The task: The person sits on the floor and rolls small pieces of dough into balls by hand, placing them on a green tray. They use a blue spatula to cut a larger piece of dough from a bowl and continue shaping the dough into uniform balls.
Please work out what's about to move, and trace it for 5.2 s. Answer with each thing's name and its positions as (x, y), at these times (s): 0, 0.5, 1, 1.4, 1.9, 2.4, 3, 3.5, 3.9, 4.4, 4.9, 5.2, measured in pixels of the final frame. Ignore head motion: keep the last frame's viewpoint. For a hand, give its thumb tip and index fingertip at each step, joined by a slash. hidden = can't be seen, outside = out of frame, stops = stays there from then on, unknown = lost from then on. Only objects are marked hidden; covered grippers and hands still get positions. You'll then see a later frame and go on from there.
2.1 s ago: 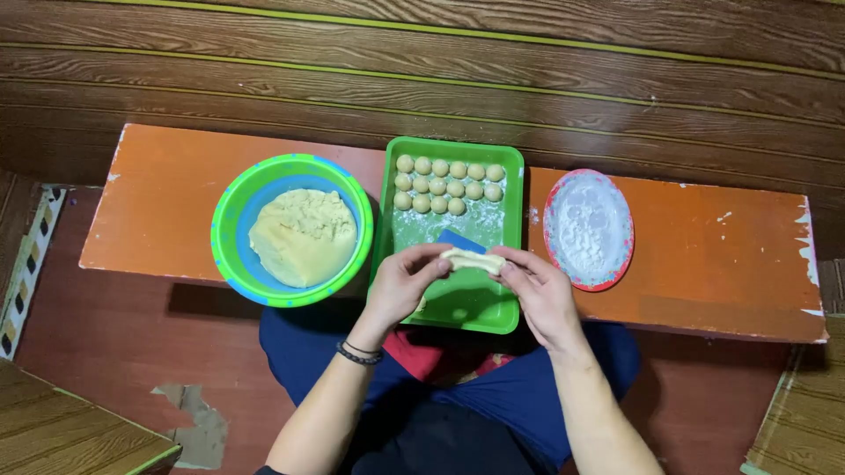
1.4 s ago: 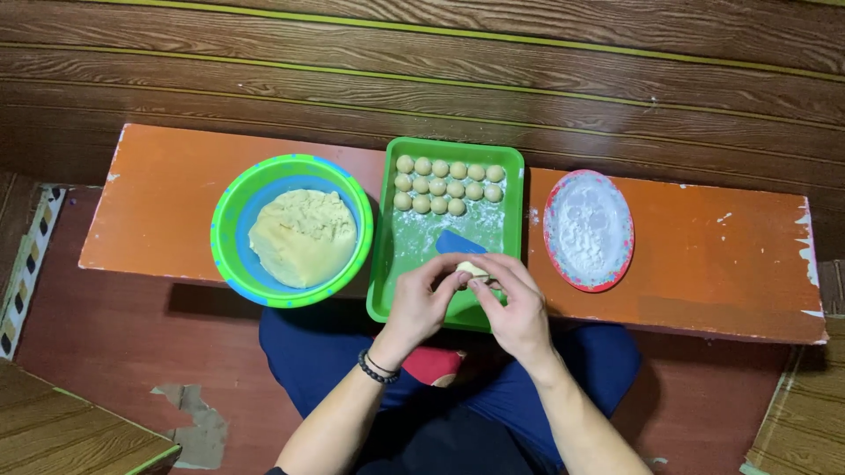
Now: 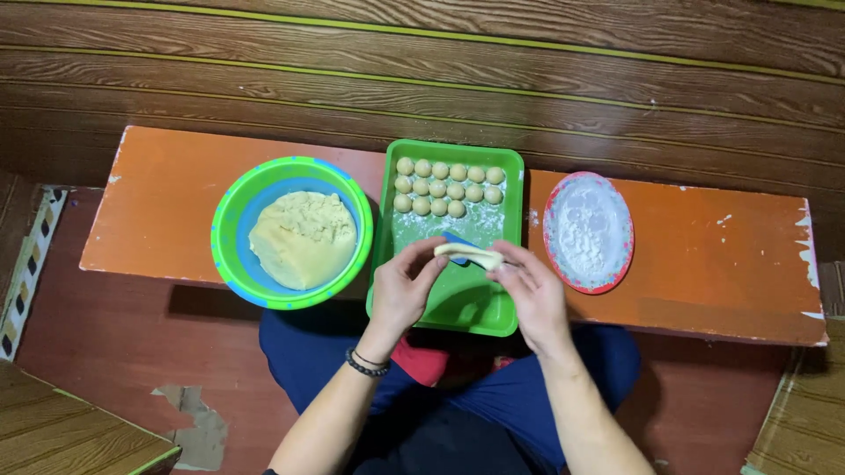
small piece of pale dough: (469, 253) (466, 260) (467, 271) (470, 273) (475, 250) (469, 266) (474, 273) (472, 266) (472, 242) (473, 265) (477, 273) (468, 275)
left hand: (445, 262)/(442, 238) (468, 271)/(462, 248) (460, 276)/(461, 257) (457, 280)/(459, 260) (462, 263)/(458, 237) (468, 268)/(467, 249) (466, 288)/(466, 264) (451, 274)/(453, 253) (471, 272)/(458, 237) (469, 269)/(469, 254) (467, 285)/(470, 266) (452, 279)/(456, 260)
right hand: (498, 268)/(498, 243) (496, 282)/(507, 240) (475, 279)/(473, 265) (485, 281)/(490, 248) (497, 268)/(517, 228) (472, 281)/(473, 251) (489, 273)/(489, 255) (495, 269)/(499, 245) (480, 285)/(502, 239) (473, 277)/(476, 253) (489, 271)/(489, 252) (486, 280)/(483, 260)

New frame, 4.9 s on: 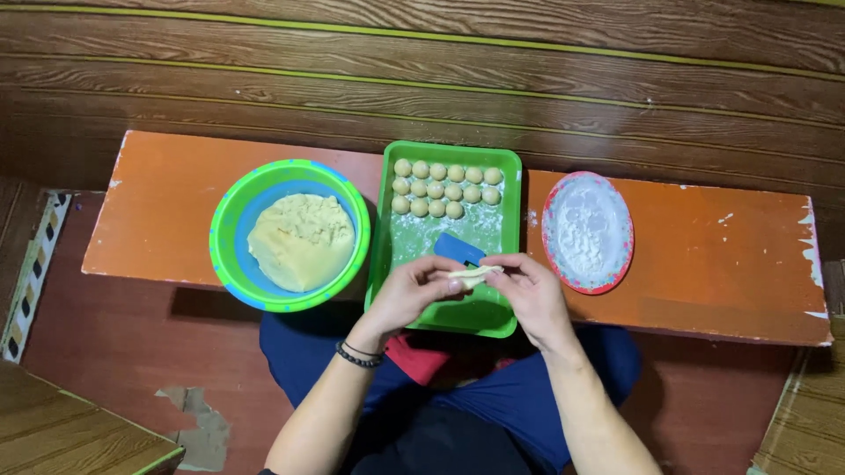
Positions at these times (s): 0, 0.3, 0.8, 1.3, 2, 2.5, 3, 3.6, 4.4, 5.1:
small piece of pale dough: (474, 274) (465, 277) (456, 254) (468, 265) (461, 273) (457, 253) (471, 267) (464, 279) (452, 258) (469, 271)
left hand: (464, 287)/(467, 268) (449, 280)/(453, 261) (467, 268)/(455, 241) (470, 277)/(466, 256) (446, 277)/(447, 257) (467, 271)/(456, 239) (465, 279)/(469, 262) (445, 283)/(451, 268) (462, 264)/(453, 243) (466, 278)/(465, 263)
right hand: (486, 272)/(486, 253) (483, 281)/(480, 261) (474, 297)/(483, 250) (473, 273)/(473, 254) (481, 282)/(478, 263) (464, 308)/(486, 251) (476, 272)/(477, 256) (483, 278)/(483, 260) (476, 293)/(483, 250) (471, 282)/(468, 264)

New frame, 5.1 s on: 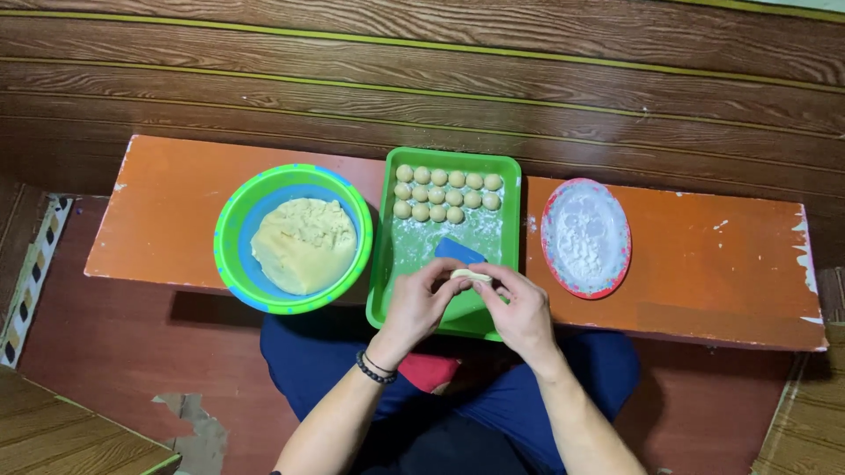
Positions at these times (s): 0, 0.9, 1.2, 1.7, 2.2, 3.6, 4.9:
small piece of pale dough: (471, 274) (467, 275) (465, 267) (467, 256) (471, 273) (474, 251) (472, 278)
left hand: (469, 281)/(468, 266) (447, 274)/(450, 260) (443, 259)/(444, 243) (467, 268)/(463, 246) (476, 283)/(473, 262) (483, 276)/(467, 237) (462, 292)/(464, 269)
right hand: (473, 285)/(470, 267) (487, 284)/(485, 265) (486, 283)/(484, 263) (493, 290)/(501, 253) (482, 280)/(478, 264) (481, 294)/(499, 247) (494, 273)/(493, 255)

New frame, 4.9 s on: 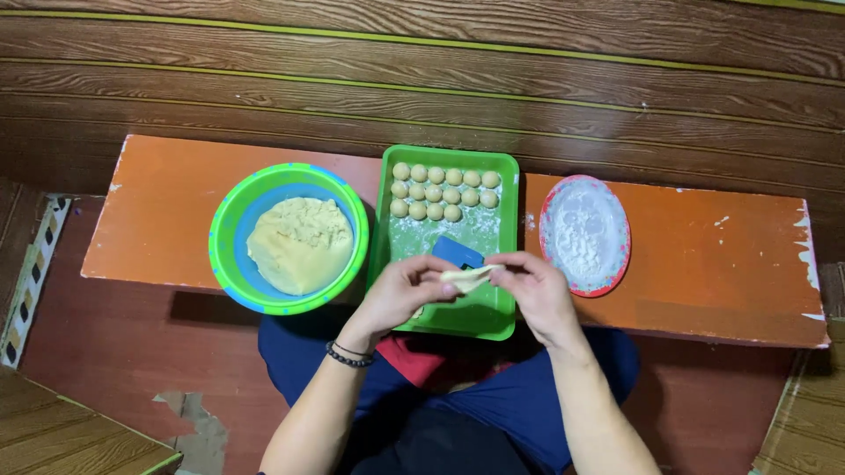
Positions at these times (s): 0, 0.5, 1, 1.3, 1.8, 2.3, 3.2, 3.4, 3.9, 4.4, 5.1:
small piece of pale dough: (469, 277) (463, 247) (468, 268) (472, 275) (463, 275) (465, 251) hidden hidden (457, 300) (451, 307) (452, 307)
left hand: (458, 292)/(460, 268) (461, 267)/(455, 236) (459, 268)/(465, 254) (468, 281)/(469, 265) (446, 277)/(450, 259) (470, 275)/(459, 241) (458, 261)/(490, 239) (449, 267)/(483, 259) (467, 274)/(482, 239) (443, 267)/(485, 252) (429, 272)/(492, 259)
right hand: (491, 271)/(490, 254) (472, 291)/(504, 240) (466, 281)/(467, 256) (476, 283)/(475, 266) (481, 283)/(483, 252) (473, 295)/(492, 246) (439, 297)/(446, 231) (448, 284)/(456, 219) (439, 294)/(446, 231) (439, 309)/(444, 245) (413, 357)/(415, 276)

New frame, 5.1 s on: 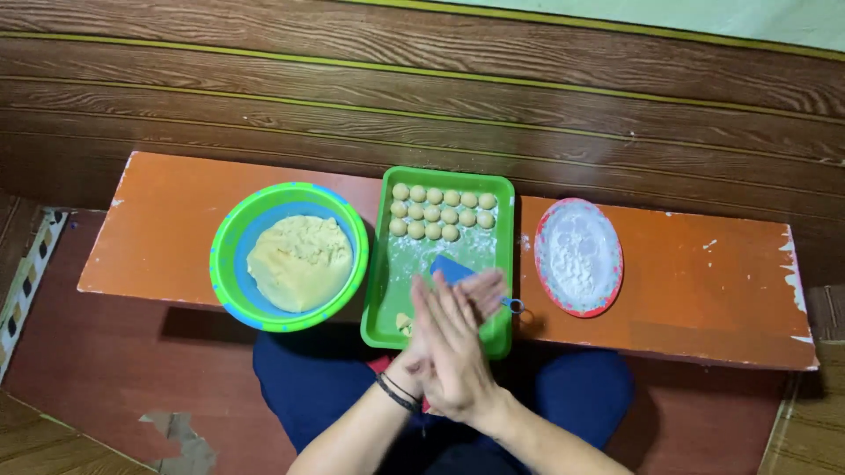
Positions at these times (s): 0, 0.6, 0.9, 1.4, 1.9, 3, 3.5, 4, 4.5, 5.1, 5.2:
small piece of pale dough: (453, 320) (454, 319) hidden hidden hidden hidden (486, 294) (473, 292) (471, 288) (468, 297) (471, 289)
left hand: (430, 285)/(491, 272) (463, 270)/(484, 264) (476, 313)/(484, 320) (477, 294)/(497, 281) (428, 282)/(486, 263) (441, 270)/(481, 261) (485, 291)/(494, 267) (481, 294)/(483, 279) (478, 300)/(477, 283) (476, 307)/(468, 285) (476, 302)/(465, 275)
right hand: (415, 369)/(417, 289) (432, 338)/(445, 260) (458, 292)/(463, 242) (428, 340)/(426, 268) (413, 364)/(413, 290) (429, 333)/(432, 269) (502, 259)/(491, 226) (480, 289)/(468, 269) (477, 287)/(474, 276) (478, 287)/(477, 279) (485, 278)/(482, 270)

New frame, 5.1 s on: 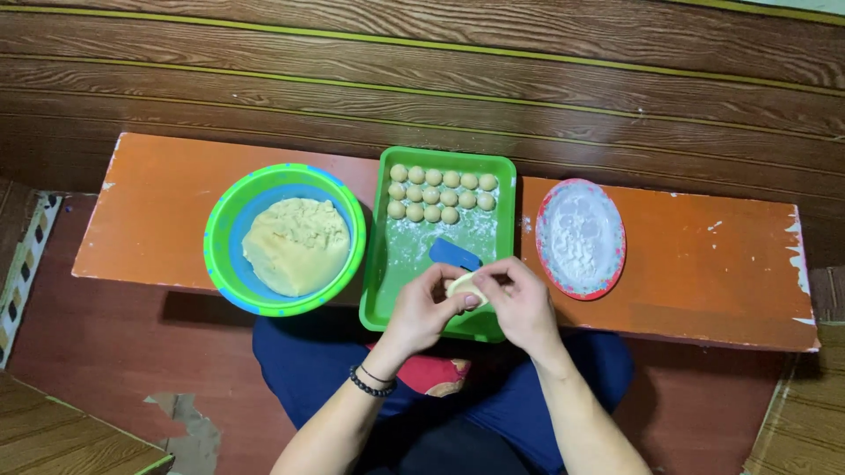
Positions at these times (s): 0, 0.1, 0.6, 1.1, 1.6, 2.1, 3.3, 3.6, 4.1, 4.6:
left hand: (476, 298)/(467, 275) (475, 292)/(465, 265) (473, 288)/(464, 264) (468, 292)/(463, 258) (473, 295)/(465, 257) (471, 291)/(464, 271) (470, 293)/(470, 282) (471, 293)/(470, 282) (467, 286)/(464, 269) (456, 273)/(458, 268)

